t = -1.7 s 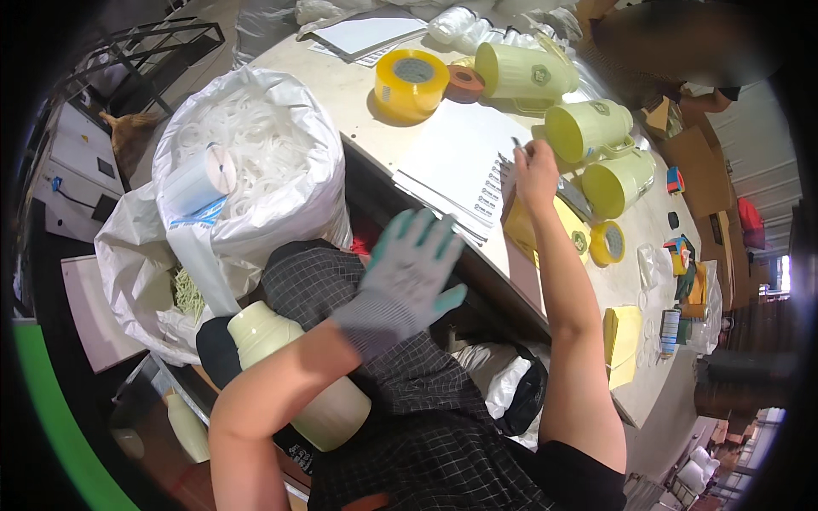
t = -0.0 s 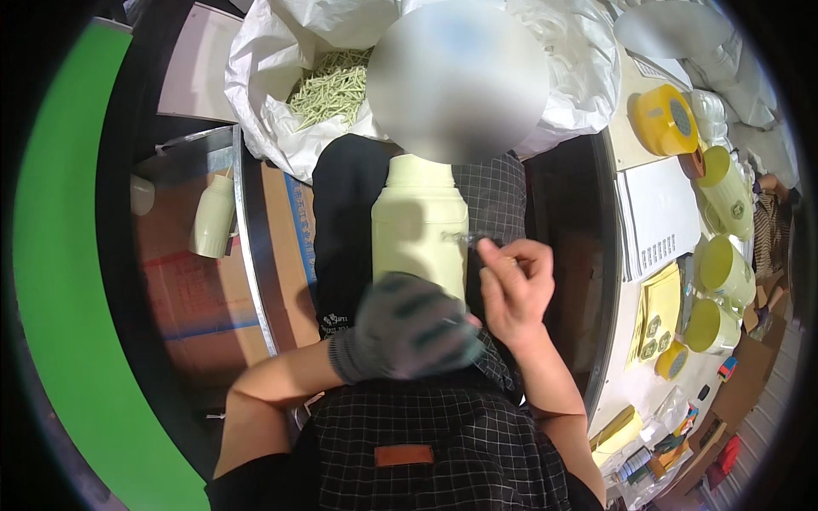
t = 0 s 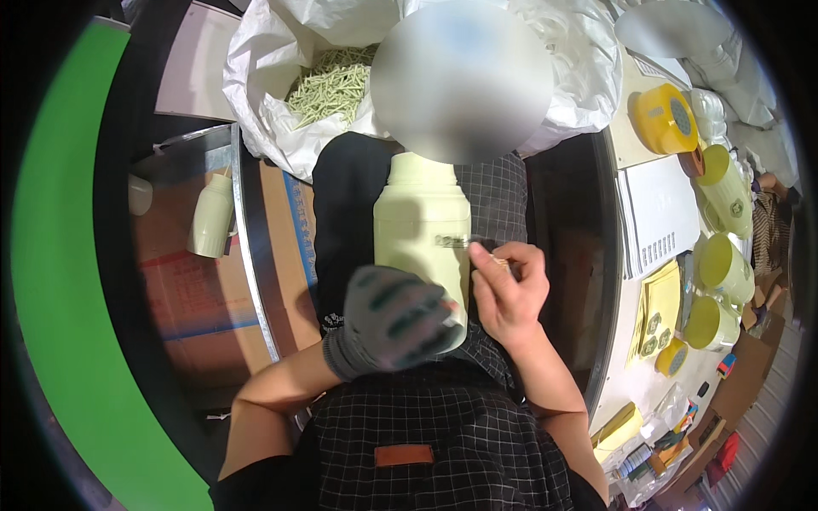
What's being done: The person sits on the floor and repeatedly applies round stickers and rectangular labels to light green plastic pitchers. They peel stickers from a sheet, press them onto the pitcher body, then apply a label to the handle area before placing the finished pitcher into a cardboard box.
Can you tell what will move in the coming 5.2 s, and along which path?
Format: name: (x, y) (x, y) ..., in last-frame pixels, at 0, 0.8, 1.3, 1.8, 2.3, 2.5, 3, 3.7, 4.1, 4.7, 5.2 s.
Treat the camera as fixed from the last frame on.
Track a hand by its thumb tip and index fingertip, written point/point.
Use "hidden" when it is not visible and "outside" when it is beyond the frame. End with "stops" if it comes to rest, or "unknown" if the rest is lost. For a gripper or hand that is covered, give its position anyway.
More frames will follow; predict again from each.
light green plastic pitcher: (422, 249) (431, 257) (422, 254) (393, 252) (448, 243) (448, 243) (448, 243) (448, 243) (448, 243) (416, 250) (407, 248)
small metal utility knife: (498, 261) (481, 271) (479, 264) (558, 289) (656, 330) (652, 323) (648, 327) (649, 328) (638, 319) (476, 241) (468, 239)
black text logo sticker: (450, 241) (433, 246) (423, 243) hidden hidden hidden hidden hidden hidden hidden hidden
green flower sticker: hidden hidden hidden (655, 319) (655, 319) (655, 319) (655, 321) (653, 323) (634, 317) (423, 275) (409, 272)
left hand: (449, 323)/(447, 308) (442, 313)/(431, 285) (415, 293)/(407, 260) (387, 159)/(386, 148) (619, 328)/(633, 304) (634, 312)/(652, 291) (626, 314)/(649, 292) (620, 316)/(647, 293) (576, 332)/(578, 323) (430, 343)/(393, 285) (433, 346)/(401, 299)
right hand: (473, 269)/(470, 243) (454, 272)/(439, 247) (471, 270)/(475, 234) (559, 291)/(562, 279) (660, 327)/(657, 332) (656, 320)/(657, 327) (646, 318)/(651, 329) (648, 322)/(652, 338) (632, 308)/(627, 323) (438, 252)/(476, 258) (429, 255)/(472, 248)

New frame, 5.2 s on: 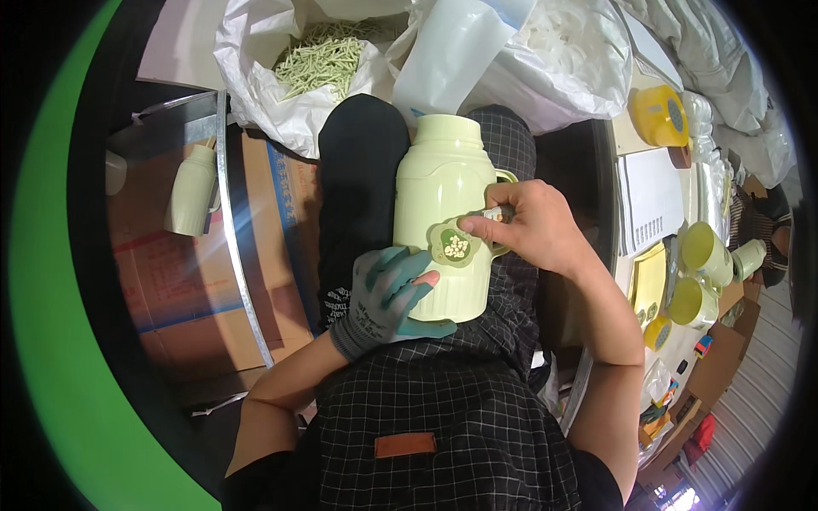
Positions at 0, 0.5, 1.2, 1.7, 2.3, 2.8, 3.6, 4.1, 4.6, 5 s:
light green plastic pitcher: (444, 220) (447, 219) (641, 238) (727, 205) (733, 210) stops
light green plastic pitcher: (193, 192) (193, 192) (193, 192) (193, 192) (203, 175) (441, 188) (404, 231) (380, 221) (352, 114) (362, 65)
small metal utility knife: (492, 213) (492, 204) (526, 312) (603, 267) (667, 220) stops
green flower sticker: (454, 244) (456, 239) (570, 188) hidden hidden hidden hidden hidden hidden hidden
light green plastic stick: hidden hidden hidden (198, 132) (353, 92) (605, 119) (423, 304) (399, 254) hidden hidden
left hand: (451, 323)/(431, 274) (449, 324)/(440, 267) (498, 310)/(492, 250) (355, 177)/(328, 147) (197, 168)/(204, 175) (393, 234)/(375, 194) (440, 279)/(423, 241) (416, 256)/(402, 227) (381, 168)/(282, 75) (392, 122)/(319, 37)
right hand: (460, 228)/(496, 223) (469, 214)/(513, 195) (537, 291)/(549, 277) (698, 207)/(712, 214) (547, 151)/(557, 120) (583, 232)/(547, 116) (402, 256)/(423, 187) (381, 264)/(390, 179) (348, 159)/(360, 59) (552, 58)/(551, 49)

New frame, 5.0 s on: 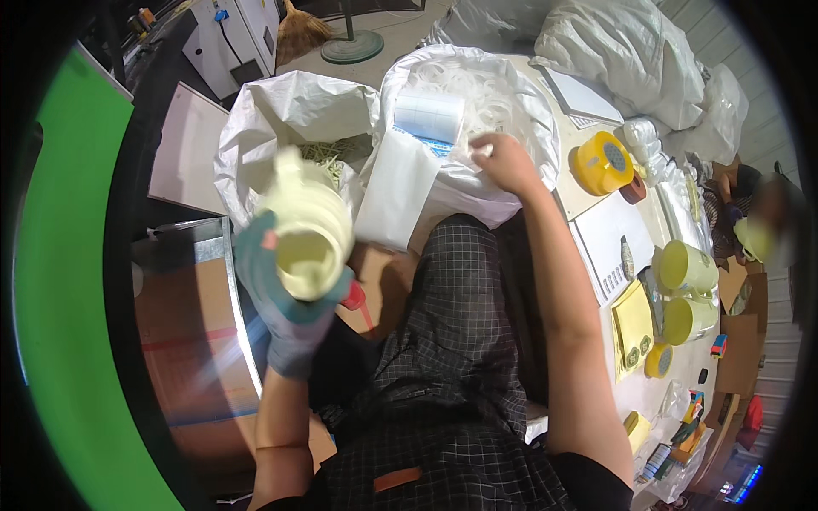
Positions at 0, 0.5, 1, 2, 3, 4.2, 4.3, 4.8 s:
light green plastic pitcher: (307, 233) (405, 325) (391, 323) (398, 324) (398, 324) (406, 324) (411, 325) (415, 326)
translucent white plastic ring: (478, 149) (404, 278) (391, 322) (397, 322) (397, 322) (414, 325) (421, 325) (429, 326)
blue and white barcode label: (385, 256) (385, 256) (385, 256) (385, 256) (389, 251) (373, 276) (377, 275) (384, 276)
left hand: (342, 266)/(271, 224) (428, 349)/(401, 299) (402, 351)/(389, 318) (383, 215)/(339, 162) (367, 252)/(364, 240) (363, 289)/(358, 284) (368, 289)/(362, 283) (371, 290)/(367, 284)
right hand: (476, 155)/(474, 146) (420, 313)/(429, 298) (416, 369)/(404, 334) (446, 254)/(453, 233) (398, 237)/(388, 229) (421, 304)/(410, 284) (419, 296)/(409, 278) (428, 298)/(415, 282)

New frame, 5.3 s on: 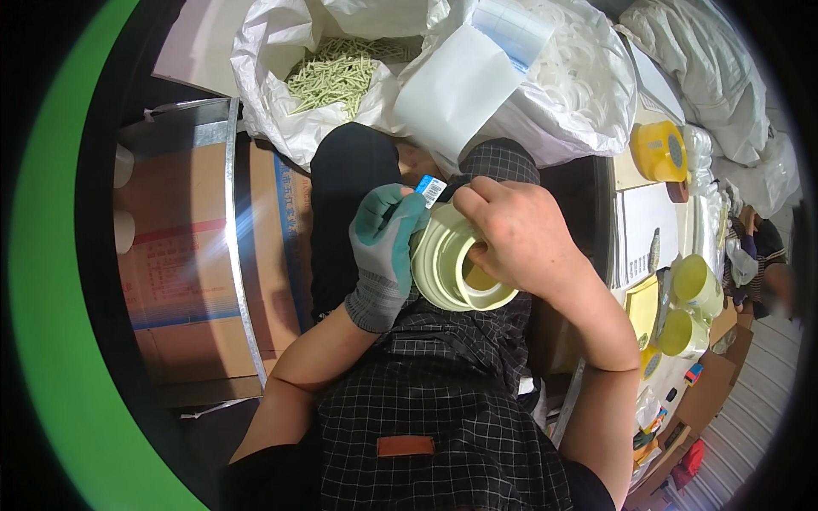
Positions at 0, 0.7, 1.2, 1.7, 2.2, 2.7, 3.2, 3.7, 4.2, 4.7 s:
light green plastic pitcher: (460, 259) (460, 273) (449, 257) (442, 262) (459, 271) (431, 245) (433, 226) stops
small metal utility knife: (654, 250) (654, 250) (654, 250) (654, 250) (654, 250) (659, 257) (663, 262) (653, 285) (647, 276) (647, 275)
blue and white barcode label: (431, 190) (415, 216) (401, 237) (386, 235) hidden hidden hidden hidden hidden hidden
left hand: (414, 203)/(410, 194) (499, 321)/(500, 307) (375, 235)/(375, 222) (378, 238)/(365, 227) (361, 281)/(358, 253) (435, 254)/(434, 207) (577, 300)/(605, 268) (589, 326)/(609, 300) (598, 301)/(613, 284) (596, 307)/(606, 300)
right hand: (476, 230)/(471, 209) (545, 301)/(490, 297) (461, 343)/(511, 266) (454, 333)/(501, 277) (535, 262)/(540, 196) (642, 232)/(654, 223) (651, 261)/(660, 256) (643, 280)/(647, 275) (636, 270)/(641, 267) (637, 270)/(639, 267)

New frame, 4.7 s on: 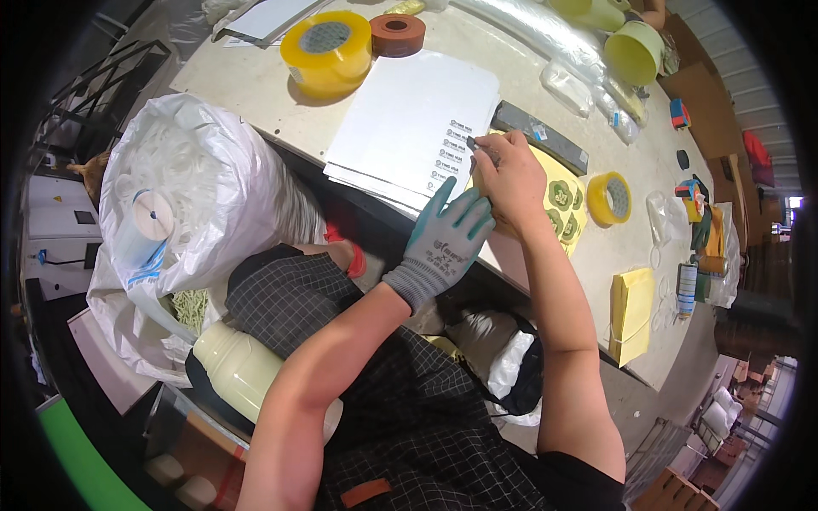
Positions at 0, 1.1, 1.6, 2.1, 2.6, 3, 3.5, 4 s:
light green plastic pitcher: (252, 376) (252, 376) (268, 395) (260, 400) (256, 404) (270, 411) stops
small metal utility knife: (484, 151) (315, 312) (270, 397) (268, 392) (270, 403) (289, 457) (581, 252) (570, 235)
black text logo sticker: (458, 135) (316, 279) (260, 389) (260, 386) (256, 388) hidden hidden hidden
left hand: (478, 241)/(483, 220) (398, 410)/(392, 404) (306, 417)/(281, 414) (304, 415)/(277, 414) (290, 416)/(263, 406) (197, 381)/(200, 362) (306, 357)/(295, 336) (533, 276)/(542, 232)
right hand: (478, 154)/(479, 146) (351, 306)/(324, 285) (295, 382)/(258, 391) (296, 378)/(259, 386) (300, 382)/(259, 372) (301, 457)/(277, 436) (567, 242)/(573, 232) (561, 236)/(566, 228)

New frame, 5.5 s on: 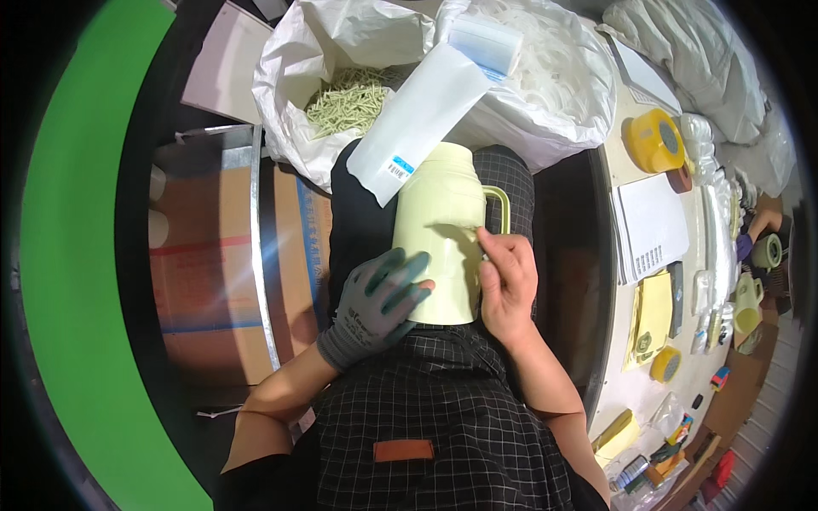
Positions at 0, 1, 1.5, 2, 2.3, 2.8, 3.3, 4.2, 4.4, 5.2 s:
light green plastic pitcher: (438, 235) (431, 242) (433, 246) (721, 252) (711, 226) stops
light green plastic pitcher: (157, 229) (157, 229) (157, 229) (157, 229) (157, 229) (149, 217) (203, 169) stops
light green plastic pitcher: (156, 183) (156, 183) (156, 183) (156, 183) (156, 183) (156, 183) (156, 183) (211, 110) (260, 64) (392, 269)
small metal utility knife: (486, 252) (472, 284) (450, 318) hidden hidden hidden hidden (670, 252) stops
green flower sticker: (458, 231) (435, 252) (417, 243) hidden hidden hidden hidden hidden hidden hidden
left hand: (421, 310)/(422, 284) (426, 309)/(423, 270) (416, 297)/(402, 258) (458, 288)/(452, 236) (267, 223)/(240, 214) (149, 234)/(125, 250) (172, 196)/(147, 204) (345, 187)/(333, 155) (368, 212)/(356, 172) (420, 289)/(360, 231)
right hand: (477, 265)/(477, 234) (460, 297)/(444, 264) (442, 327)/(448, 283) (716, 264)/(731, 263) (677, 239)/(693, 241) (547, 198)/(567, 166) (522, 186)/(530, 154) (475, 167)/(482, 132) (616, 250)/(393, 166) (405, 294)/(421, 208)

